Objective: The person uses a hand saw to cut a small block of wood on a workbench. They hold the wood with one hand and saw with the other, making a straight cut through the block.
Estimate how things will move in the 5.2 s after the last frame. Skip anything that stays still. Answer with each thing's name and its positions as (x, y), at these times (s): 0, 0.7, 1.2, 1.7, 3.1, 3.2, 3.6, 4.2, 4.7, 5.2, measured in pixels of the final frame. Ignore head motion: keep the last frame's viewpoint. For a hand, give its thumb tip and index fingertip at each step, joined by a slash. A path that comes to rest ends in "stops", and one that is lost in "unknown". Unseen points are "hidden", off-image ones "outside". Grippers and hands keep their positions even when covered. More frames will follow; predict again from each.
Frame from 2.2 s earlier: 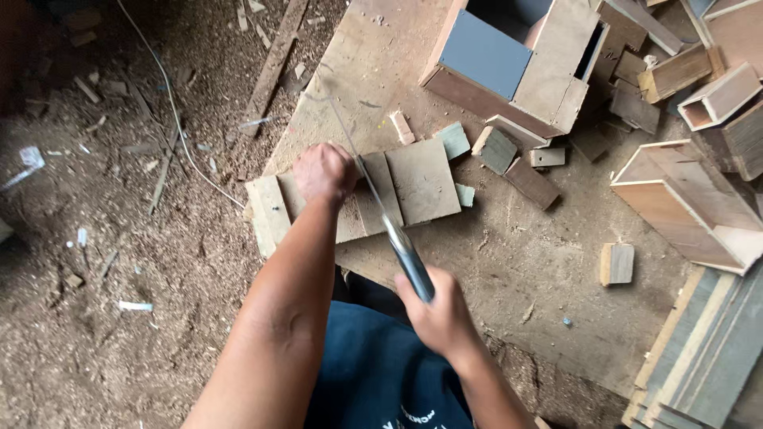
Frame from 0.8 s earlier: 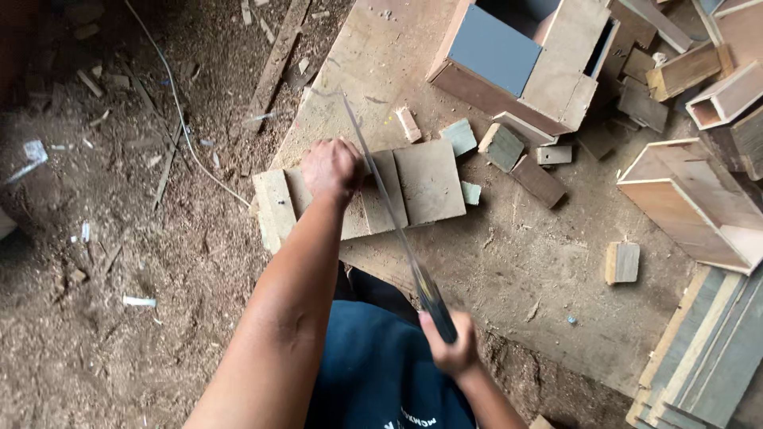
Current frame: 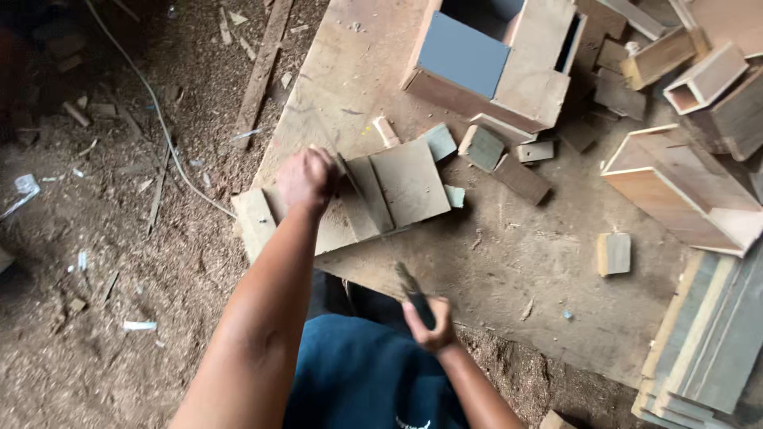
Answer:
hand saw with black handle: (379, 232) (375, 218) (371, 209) (375, 221) (388, 254) (384, 242) (379, 226) (367, 218) (357, 172) (370, 209)
small wood block: (334, 168) (335, 170) (341, 178) (344, 188) (343, 183) stops
left hand: (317, 147)/(323, 174) (319, 151)/(323, 177) (332, 148)/(326, 167) (354, 204)/(336, 166) (320, 154)/(329, 173) (323, 155)/(326, 178) (324, 153)/(330, 179) (327, 156)/(329, 181) stops
right hand: (407, 303)/(414, 314) (410, 305)/(416, 317) (397, 296)/(403, 308) (400, 313)/(410, 328) (421, 339)/(429, 351) (416, 331)/(426, 347) (411, 320)/(416, 332) (388, 302)/(400, 317) (383, 270)/(390, 286) (397, 288)/(401, 296)

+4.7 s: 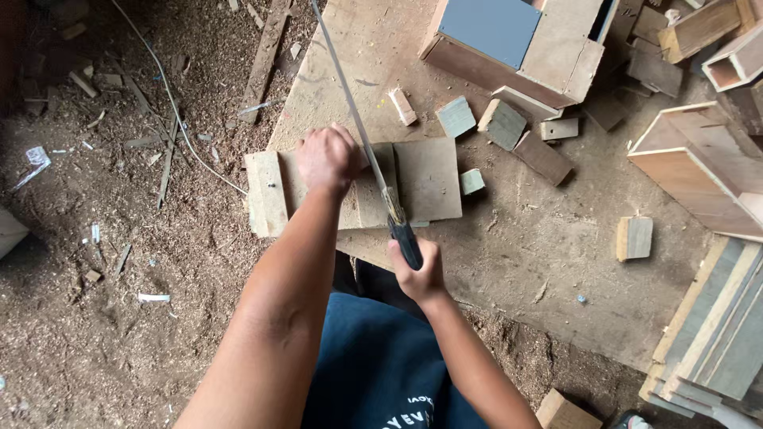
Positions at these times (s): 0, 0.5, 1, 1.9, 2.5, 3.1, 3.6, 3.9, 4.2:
hand saw with black handle: (367, 145) (380, 185) (392, 194) (391, 193) (408, 197) (410, 224) (415, 205) (415, 220) (388, 182)
small wood block: (359, 156) (358, 157) (361, 148) (356, 148) (357, 138) (363, 159) stops
left hand: (337, 129)/(341, 157) (340, 125)/(341, 144) (344, 125)/(341, 142) (337, 130)/(339, 145) (338, 106)/(337, 126) (348, 123)/(338, 137) (344, 120)/(341, 143) (347, 133)/(341, 149) (349, 133)/(343, 151)
right hand: (393, 249)/(400, 265) (407, 267)/(410, 276) (422, 295)/(428, 306) (420, 290)/(427, 307) (446, 294)/(449, 305) (444, 325)/(454, 338) (467, 292)/(474, 304) (463, 309)/(473, 326) (416, 260)/(426, 276)

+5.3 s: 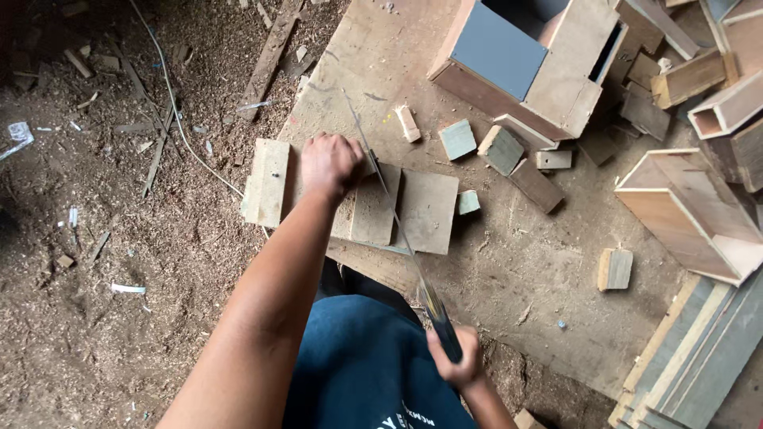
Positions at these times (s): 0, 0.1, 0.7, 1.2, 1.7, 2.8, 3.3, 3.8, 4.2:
hand saw with black handle: (401, 230) (404, 233) (407, 241) (394, 199) (378, 168) (413, 232) (395, 203) (374, 141) (416, 234)
left hand: (351, 138)/(344, 166) (356, 140)/(344, 167) (351, 141)/(343, 167) (344, 130)/(338, 151) (347, 133)/(338, 153) (347, 127)/(344, 160) (340, 123)/(336, 155) (349, 129)/(337, 152) (350, 124)/(340, 152)
right hand: (432, 331)/(438, 346) (435, 329)/(439, 342) (435, 336)/(437, 350) (421, 287)/(431, 302) (393, 234)/(401, 250) (445, 325)/(446, 339) (415, 272)/(427, 291) (406, 238)/(412, 256) (449, 328)/(453, 342)

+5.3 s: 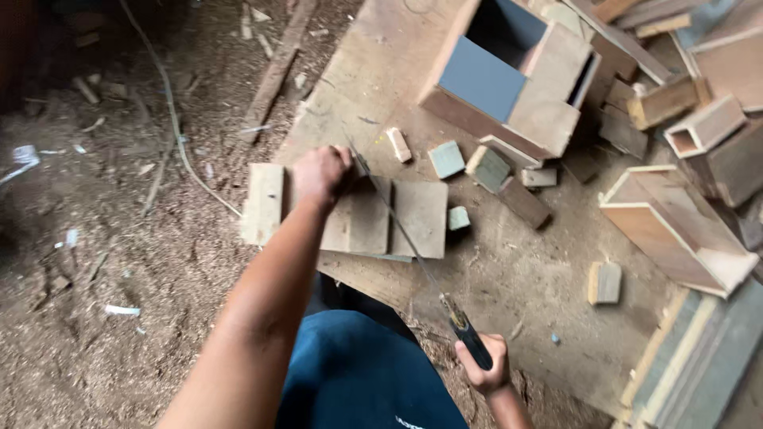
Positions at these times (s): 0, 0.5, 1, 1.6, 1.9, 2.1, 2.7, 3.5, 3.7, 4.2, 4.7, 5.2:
hand saw with black handle: (416, 253) (391, 222) (399, 236) (396, 236) (394, 233) (396, 232) (396, 240) (402, 234) (395, 233) (378, 230) stops
small wood block: (353, 168) (349, 163) (354, 190) (351, 184) (347, 182) (345, 180) (359, 178) (357, 192) (357, 199) (358, 194) (363, 191) (365, 189)
left hand: (340, 145)/(333, 165) (338, 145)/(333, 170) (354, 202)/(339, 157) (342, 207)/(352, 161) (339, 220)/(340, 159) (340, 217)/(339, 163) (351, 151)/(342, 165) (367, 211)/(349, 176) (361, 220)/(362, 180) (368, 215)/(350, 178) (363, 208)/(352, 170) (364, 204)/(360, 171)
right hand: (460, 343)/(465, 356) (417, 300)/(421, 315) (432, 327)/(438, 340) (424, 324)/(428, 332) (425, 315)/(431, 325) (428, 314)/(434, 325) (417, 315)/(423, 328) (407, 331)/(404, 340) (394, 336)/(393, 337) (382, 325)/(383, 332) (382, 320)/(385, 327) (377, 317)/(381, 330)

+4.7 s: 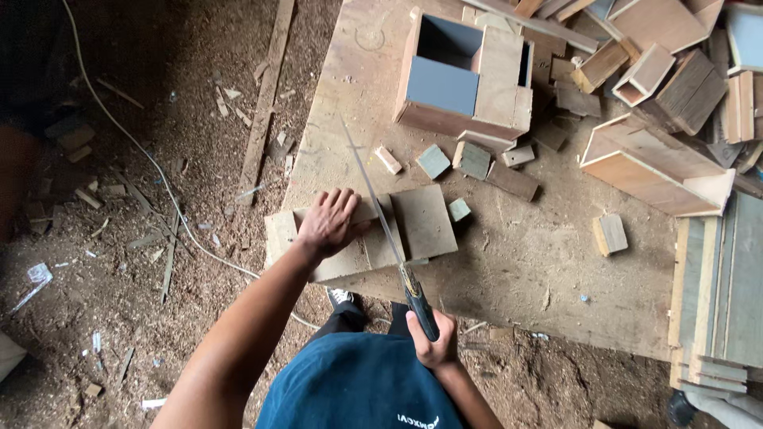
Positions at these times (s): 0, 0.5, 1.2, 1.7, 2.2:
hand saw with black handle: (389, 235) (389, 238) (392, 234) (408, 276) (380, 211)
right hand: (411, 315)/(416, 322) (406, 315)/(413, 327) (413, 314)/(416, 324) (424, 353)/(433, 367) (400, 286)/(408, 304)

